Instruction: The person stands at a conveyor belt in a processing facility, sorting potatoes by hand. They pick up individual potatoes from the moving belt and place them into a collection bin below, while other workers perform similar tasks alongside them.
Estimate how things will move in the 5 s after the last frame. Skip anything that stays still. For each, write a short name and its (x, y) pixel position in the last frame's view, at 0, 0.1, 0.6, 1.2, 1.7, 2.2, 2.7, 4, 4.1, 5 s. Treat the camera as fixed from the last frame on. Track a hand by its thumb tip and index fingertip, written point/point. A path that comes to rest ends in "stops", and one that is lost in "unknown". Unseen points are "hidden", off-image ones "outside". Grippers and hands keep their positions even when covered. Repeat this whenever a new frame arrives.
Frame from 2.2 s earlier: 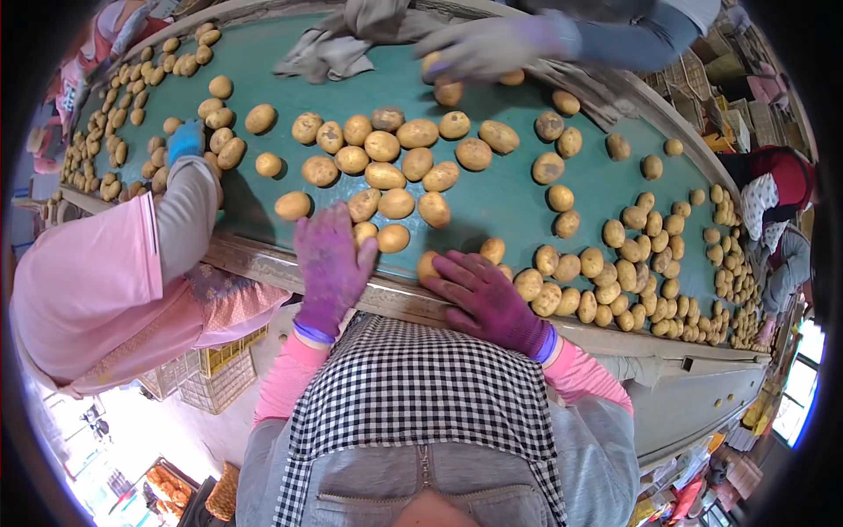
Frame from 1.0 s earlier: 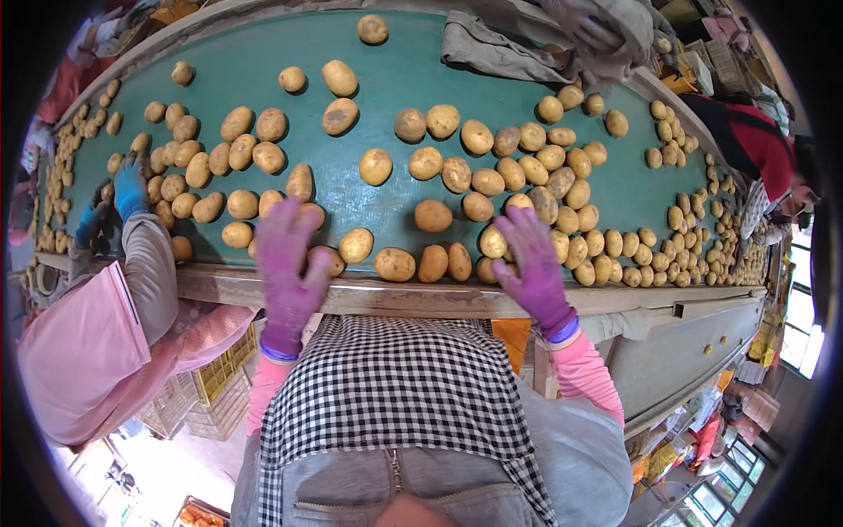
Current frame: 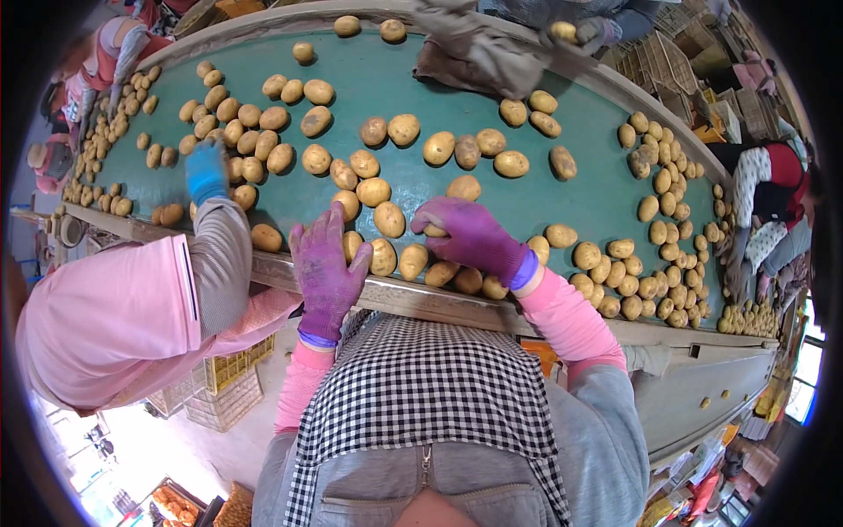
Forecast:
oval yellow potato: (436, 227) (455, 209) (526, 221) (620, 345) hidden hidden hidden hidden hidden hidden
left hand: (366, 246)/(336, 204) (374, 247)/(347, 206) (446, 263)/(418, 220) (440, 278)/(417, 241) (518, 290)/(496, 258) (644, 302)/(637, 268) (607, 313)/(602, 278) (688, 305)/(695, 281) (679, 302)/(689, 279) (655, 305)/(658, 287)
right hand: (429, 240)/(417, 218) (447, 224)/(435, 199) (518, 232)/(515, 193) (631, 347)/(606, 343) (572, 339)/(569, 328) (606, 198)/(603, 173) (641, 226)/(641, 227) (686, 349)/(692, 331) (673, 339)/(677, 321) (644, 275)/(639, 268)

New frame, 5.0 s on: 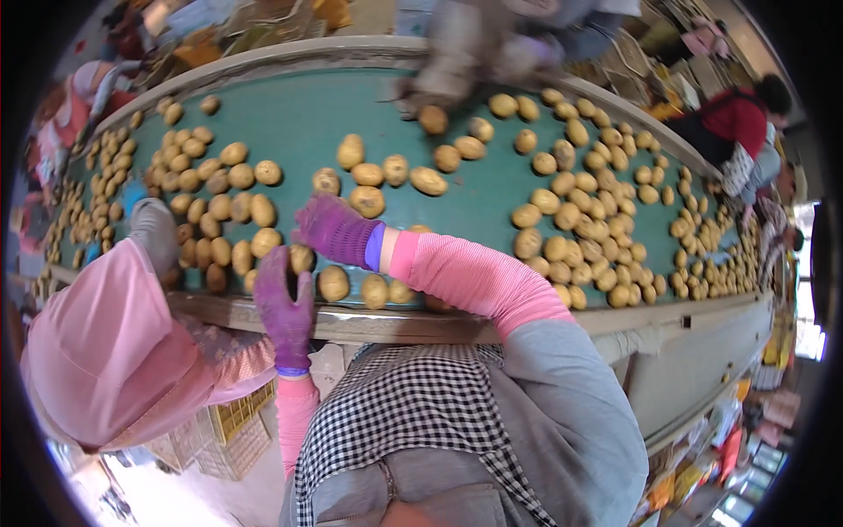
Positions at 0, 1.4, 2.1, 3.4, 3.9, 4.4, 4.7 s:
left hand: (305, 275)/(283, 249) (383, 295)/(368, 259) (401, 298)/(371, 260) (438, 302)/(425, 260) (560, 310)/(558, 263) (607, 319)/(611, 286) (561, 307)/(553, 272)
right hand: (320, 241)/(307, 234) (532, 244)/(536, 221) (546, 294)/(554, 261) (603, 326)/(615, 303) (627, 319)/(641, 294) (661, 280)/(671, 258) (656, 301)/(665, 278)

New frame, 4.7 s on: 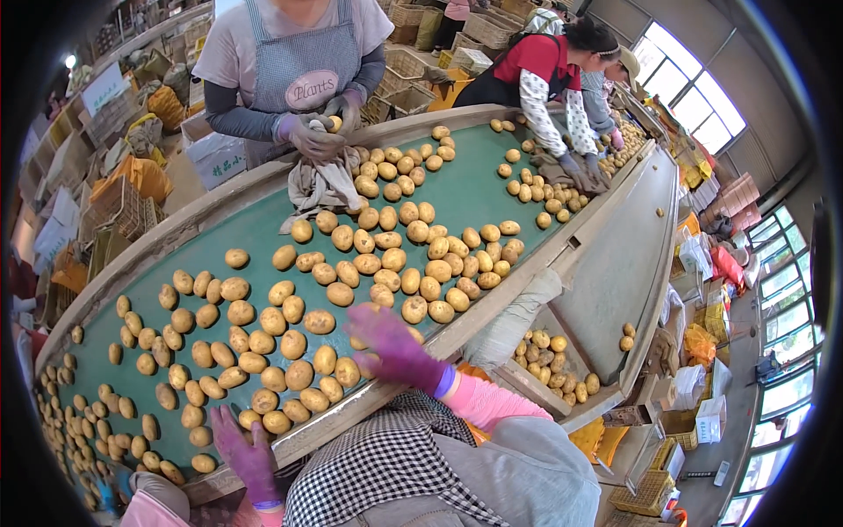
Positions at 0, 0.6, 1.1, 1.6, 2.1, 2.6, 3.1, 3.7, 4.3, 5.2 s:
small yellow potato: hidden hidden hidden hidden hidden hidden hidden hidden (480, 237) (611, 272)
left hand: (252, 425)/(222, 406) (299, 381)/(255, 360) (365, 338)/(333, 310) (353, 379)/(299, 362) (460, 313)/(433, 285) (411, 335)/(368, 326) (396, 270)/(365, 255) (482, 281)/(459, 260) (493, 266)/(469, 249) (550, 231)/(538, 199)
right hand: (359, 352)/(352, 323) (390, 352)/(381, 323) (404, 331)/(387, 302) (452, 259)/(446, 232) (473, 288)/(456, 262) (517, 237)/(510, 220) (516, 269)/(503, 252) (535, 187)/(529, 178) (485, 246)/(471, 235) (608, 268)/(603, 267)

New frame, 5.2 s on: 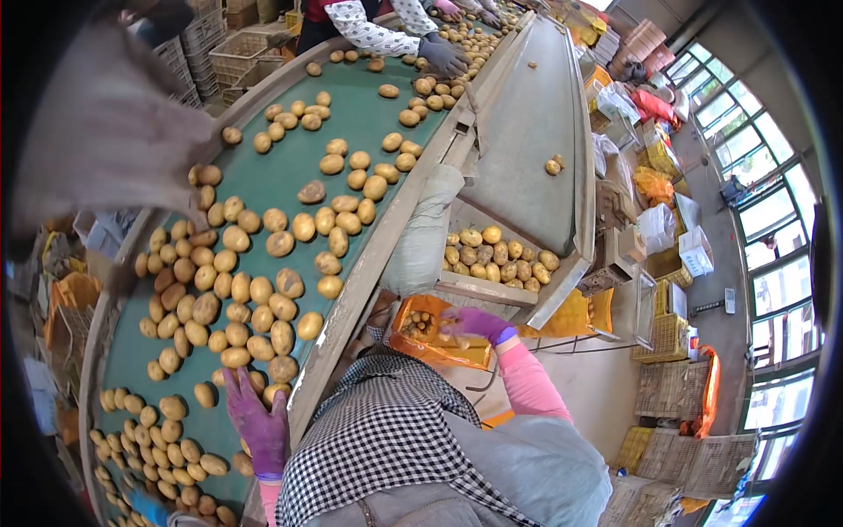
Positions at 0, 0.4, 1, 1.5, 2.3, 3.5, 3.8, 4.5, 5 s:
metal scraper with handle: (472, 119) (472, 119) (473, 87) (566, 183) hidden hidden hidden hidden hidden
left hand: (277, 397)/(235, 368) (289, 374)/(245, 350) (310, 341)/(269, 319) (341, 260)/(315, 228) (378, 248)/(360, 211) (407, 238)/(383, 207) (423, 212)/(398, 181) (350, 256)/(307, 254) (278, 309)/(251, 332)
right hand: (439, 326)/(435, 315) (482, 129)/(487, 123) (474, 94)/(480, 90) (618, 203)/(596, 192) (620, 232)/(614, 231) (639, 217)/(629, 211) (562, 149)/(548, 154) (413, 196)/(387, 182) (436, 142)/(420, 129)

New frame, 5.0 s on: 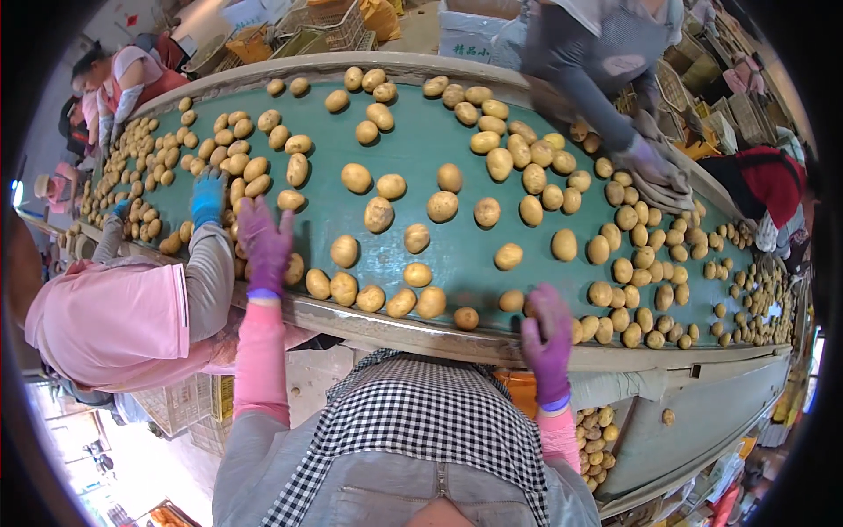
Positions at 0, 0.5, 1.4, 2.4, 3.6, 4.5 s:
left hand: (294, 217)/(269, 201) (464, 286)/(457, 244) (415, 290)/(399, 249) (330, 252)/(310, 224) (457, 297)/(474, 261) (441, 308)/(435, 264)
right hand: (527, 319)/(533, 294) (507, 332)/(517, 299) (485, 314)/(488, 286) (424, 158)/(425, 154) (495, 342)/(499, 322) (573, 289)/(581, 266)

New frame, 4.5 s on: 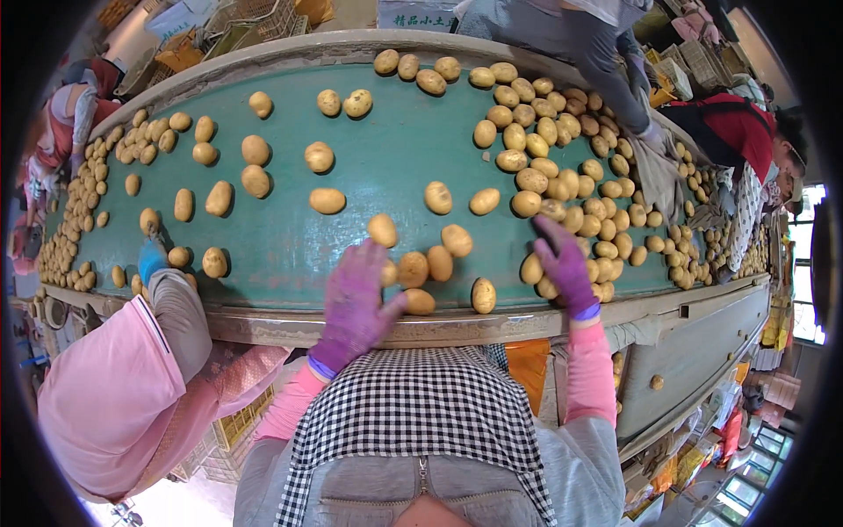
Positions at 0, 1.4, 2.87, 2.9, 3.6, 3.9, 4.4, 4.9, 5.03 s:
oval yellow potato: hidden hidden hidden hidden hidden hidden hidden (677, 248) (693, 260)
left hand: (395, 296)/(378, 250) (499, 290)/(501, 244) (541, 284)/(521, 247) (550, 284)/(532, 247) (525, 214)/(510, 184) (601, 243)/(595, 208) (614, 269)/(614, 242) (593, 246)/(579, 228) (603, 245)/(589, 227)
right hand: (534, 248)/(539, 222) (606, 291)/(613, 265) (625, 290)/(627, 267) (619, 300)/(621, 274) (641, 304)/(642, 285) (653, 301)/(655, 276) (704, 246)/(706, 236) (673, 252)/(675, 243) (690, 264)/(689, 252)

